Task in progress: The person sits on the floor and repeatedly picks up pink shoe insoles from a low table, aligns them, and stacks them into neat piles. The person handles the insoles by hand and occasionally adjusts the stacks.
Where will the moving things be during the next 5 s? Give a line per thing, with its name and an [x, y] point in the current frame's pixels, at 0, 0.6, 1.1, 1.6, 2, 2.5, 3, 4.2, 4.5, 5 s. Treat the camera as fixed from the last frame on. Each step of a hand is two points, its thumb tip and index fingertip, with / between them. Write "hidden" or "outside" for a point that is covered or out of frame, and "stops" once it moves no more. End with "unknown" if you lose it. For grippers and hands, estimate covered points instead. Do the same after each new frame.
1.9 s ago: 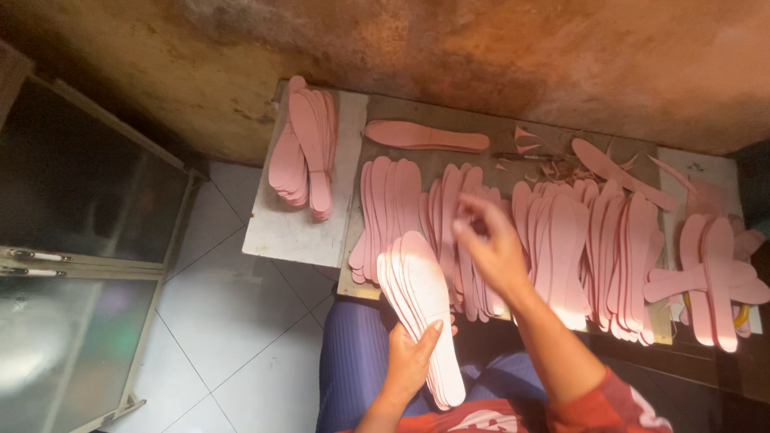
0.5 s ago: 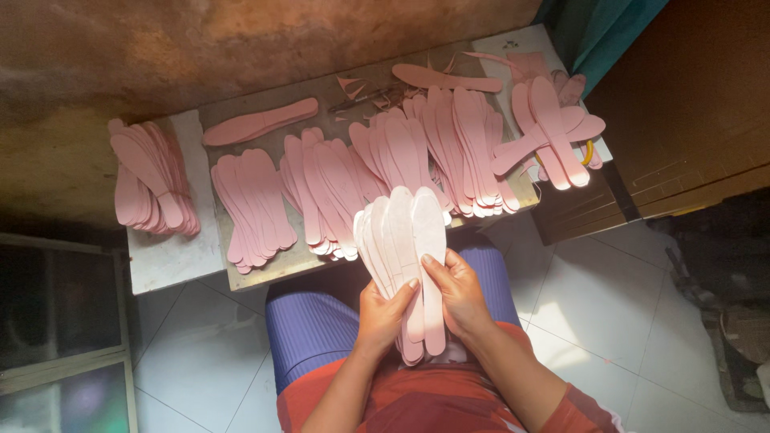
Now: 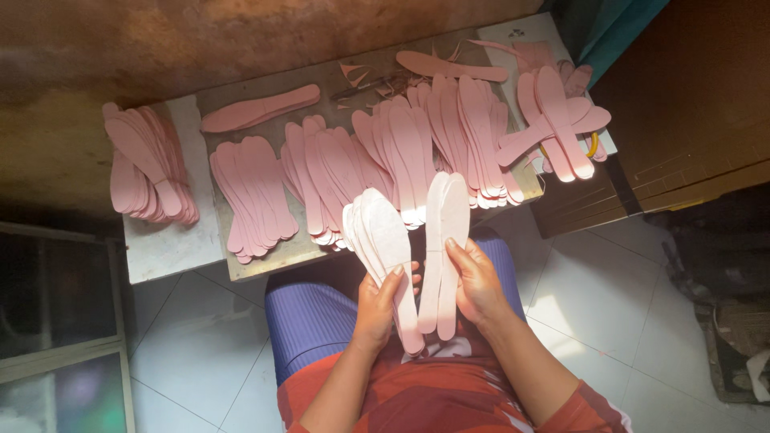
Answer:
bunch of pink insoles: [385, 265] [378, 258] [331, 250] [342, 261] [371, 262] [355, 258] [352, 257] [272, 276] [239, 285] [267, 280]
small stack of pink insoles: [445, 250] [422, 268] [377, 284] [437, 275] [558, 170] [572, 103] [565, 108] [349, 300] [341, 299] [373, 312]
left hand: [399, 269]/[405, 259] [404, 276]/[398, 262] [374, 264]/[368, 258] [357, 255]/[360, 248] [394, 260]/[393, 251] [376, 257]/[372, 247] [373, 256]/[368, 248] [297, 277]/[290, 248] [242, 283]/[265, 262] [279, 277]/[297, 264]
right hand: [450, 241]/[439, 237] [423, 259]/[411, 253] [393, 290]/[390, 279] [472, 284]/[462, 277] [558, 172]/[550, 177] [565, 131]/[587, 114] [568, 134]/[588, 120] [345, 333]/[341, 307] [349, 327]/[345, 316] [376, 334]/[368, 321]

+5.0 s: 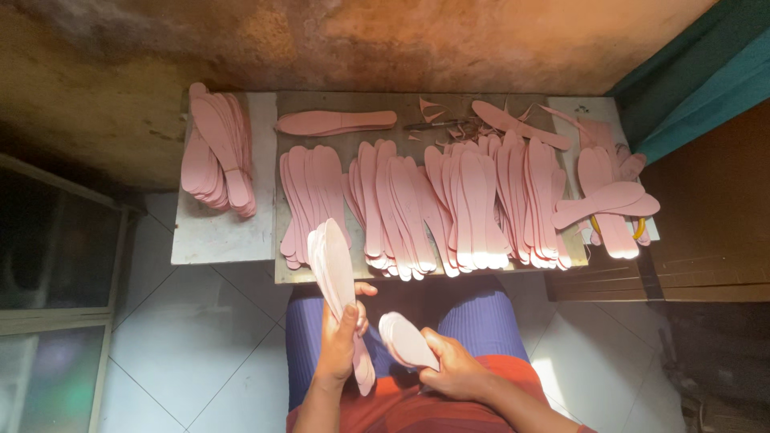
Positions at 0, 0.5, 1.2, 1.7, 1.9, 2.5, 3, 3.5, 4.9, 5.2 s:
bunch of pink insoles: [339, 295] [330, 281] [268, 291] [272, 300] [273, 298] [273, 297] [327, 258] [401, 293] [433, 301] [447, 311]
small stack of pink insoles: [411, 345] [387, 322] [366, 128] [366, 105] [365, 104] [323, 103] [332, 105] stops
few pink insoles: hidden hidden hidden hidden hidden hidden hidden [458, 268] [474, 314] [491, 310]
left hand: [355, 295]/[367, 284] [355, 307]/[361, 295] [292, 281]/[294, 268] [286, 290]/[272, 283] [287, 288]/[280, 281] [290, 287]/[285, 280] [327, 266]/[344, 254] [405, 295]/[416, 279] [454, 308]/[451, 295] [468, 318]/[463, 309]
right hand: [424, 371]/[416, 355] [401, 346]/[396, 300] [388, 142]/[387, 111] [368, 102]/[363, 84] [364, 109]/[358, 83] [327, 107]/[311, 72] [344, 222]/[343, 199] [465, 272]/[463, 261] [482, 299]/[472, 289] [494, 306]/[485, 290]

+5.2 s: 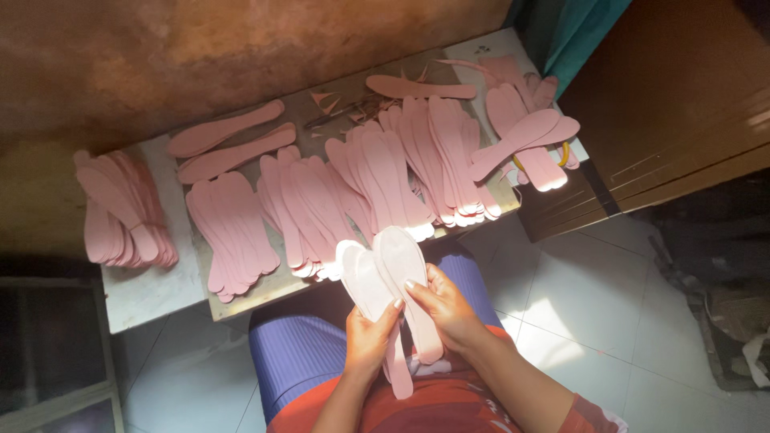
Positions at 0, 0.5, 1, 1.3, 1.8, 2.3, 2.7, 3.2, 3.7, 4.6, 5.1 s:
bunch of pink insoles: [375, 301] [390, 299] [405, 296] [391, 293] [373, 297] [363, 295] [343, 294] [301, 293] [328, 308] [290, 311] [248, 329]
small stack of pink insoles: [523, 140] [523, 140] [523, 140] [523, 140] [526, 139] [522, 143] [506, 137] [368, 313] [388, 326] [366, 322] [335, 328]
few pink insoles: [409, 289] [451, 252] [441, 249] [538, 163] hidden hidden hidden hidden hidden hidden hidden
left hand: [396, 301]/[393, 293] [417, 296]/[417, 292] [430, 298]/[426, 295] [416, 293]/[412, 300] [397, 291]/[394, 296] [388, 289]/[385, 293] [363, 279]/[362, 268] [318, 299]/[310, 267] [372, 327]/[343, 269] [319, 307]/[300, 278] [264, 321]/[248, 288]
right hand: [408, 284]/[401, 270] [456, 270]/[445, 263] [450, 270]/[437, 258] [537, 161]/[527, 154] [519, 129]/[531, 140] [503, 135]/[529, 151] [494, 147]/[500, 133] [382, 364]/[359, 338] [384, 376]/[372, 339] [384, 366]/[384, 351] [357, 365]/[360, 353]

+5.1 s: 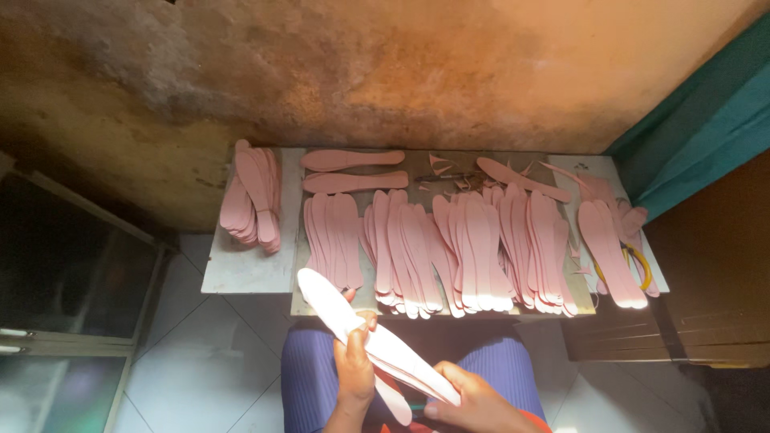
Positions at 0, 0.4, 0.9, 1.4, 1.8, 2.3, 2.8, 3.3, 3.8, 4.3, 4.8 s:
bunch of pink insoles: [344, 327] [285, 315] [293, 331] [293, 322] [290, 321] [295, 316] [438, 318] [461, 353] [472, 360] [494, 370] [486, 355]
small stack of pink insoles: [403, 360] [367, 329] [428, 180] [458, 158] stops
left hand: [362, 325]/[353, 292] [308, 314]/[295, 279] [298, 320]/[291, 306] [297, 308]/[288, 299] [293, 301]/[277, 303] [274, 302]/[269, 281] [442, 301]/[450, 303] [462, 342]/[467, 338] [462, 344]/[465, 341] [502, 389]/[509, 383] [492, 363]/[493, 375]
right hand: [430, 400]/[430, 390] [424, 329]/[414, 328] [464, 193]/[459, 190] [481, 152]/[479, 150] [475, 135]/[475, 132] [498, 132]/[500, 128] [451, 294]/[454, 284] [480, 322]/[478, 313] [500, 327]/[491, 319] [600, 292]/[606, 289] [645, 276]/[657, 280]

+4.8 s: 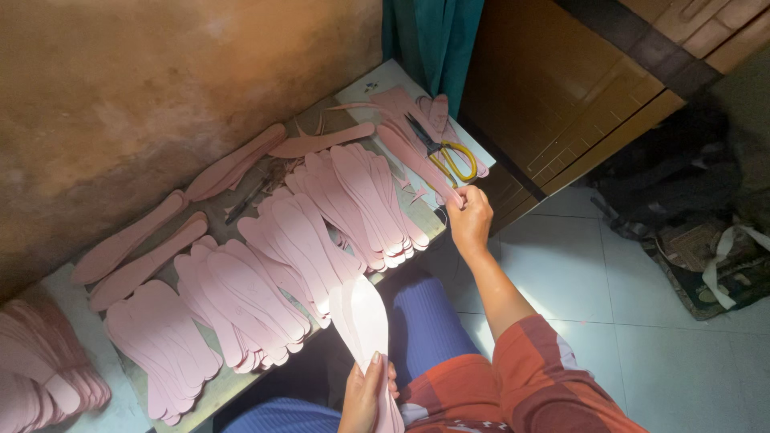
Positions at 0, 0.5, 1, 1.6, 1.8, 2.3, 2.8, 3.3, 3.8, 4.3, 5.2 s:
bunch of pink insoles: [369, 346] [348, 350] [274, 367] [284, 373] [286, 374] [302, 359] [347, 356] [361, 397] [270, 413] [255, 415] [298, 347]
thin stack of pink insoles: [420, 165] [417, 168] [327, 328] [352, 331] [353, 331] [371, 327] hidden hidden hidden hidden hidden
left hand: [376, 352]/[386, 357] [370, 357]/[371, 343] [306, 365]/[293, 351] [301, 390]/[302, 369] [301, 390]/[303, 368] [302, 378]/[312, 357] [343, 403]/[353, 375] [366, 416]/[368, 397] [240, 425]/[258, 411] [211, 423]/[224, 398] [250, 378]/[271, 345]
right hand: [446, 188]/[455, 185] [433, 200]/[447, 206] [371, 400]/[394, 396] [343, 397]/[341, 384] [342, 395]/[338, 381] [343, 391]/[338, 348] [354, 352]/[347, 309] [312, 393]/[321, 376] outside/[280, 402] outside/[298, 413] [340, 329]/[330, 323]

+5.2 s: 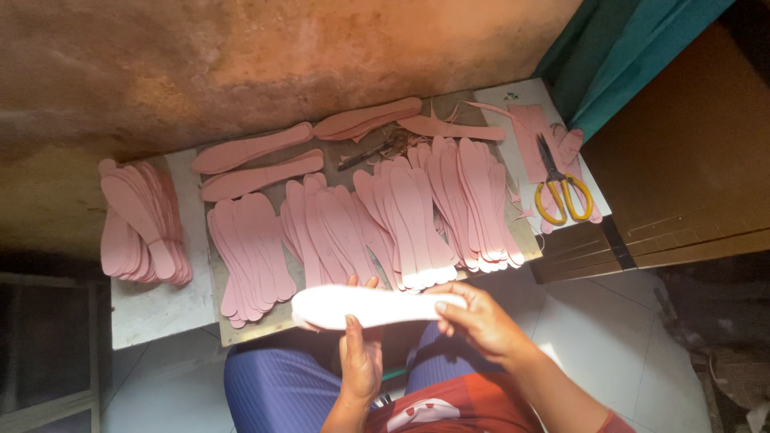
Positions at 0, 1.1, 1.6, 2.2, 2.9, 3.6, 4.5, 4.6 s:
bunch of pink insoles: [375, 307] [376, 147] [383, 143] stops
large pile of pink insoles: [472, 202] [472, 202] [472, 202] [469, 193] [465, 192] [461, 192] [469, 185] [471, 184]
left hand: [346, 316]/[366, 294] [391, 316]/[393, 301] [399, 332]/[402, 321] [413, 355]/[411, 345] [470, 222]/[457, 211] [473, 185]/[466, 210] [479, 193]/[451, 195] [488, 186]/[464, 194]
right hand: [439, 306]/[426, 298] [401, 119]/[409, 113] [466, 169]/[481, 156] [436, 227]/[495, 179] [471, 223]/[505, 175] [459, 254]/[487, 180] [487, 234]/[514, 174] [490, 234]/[517, 173]

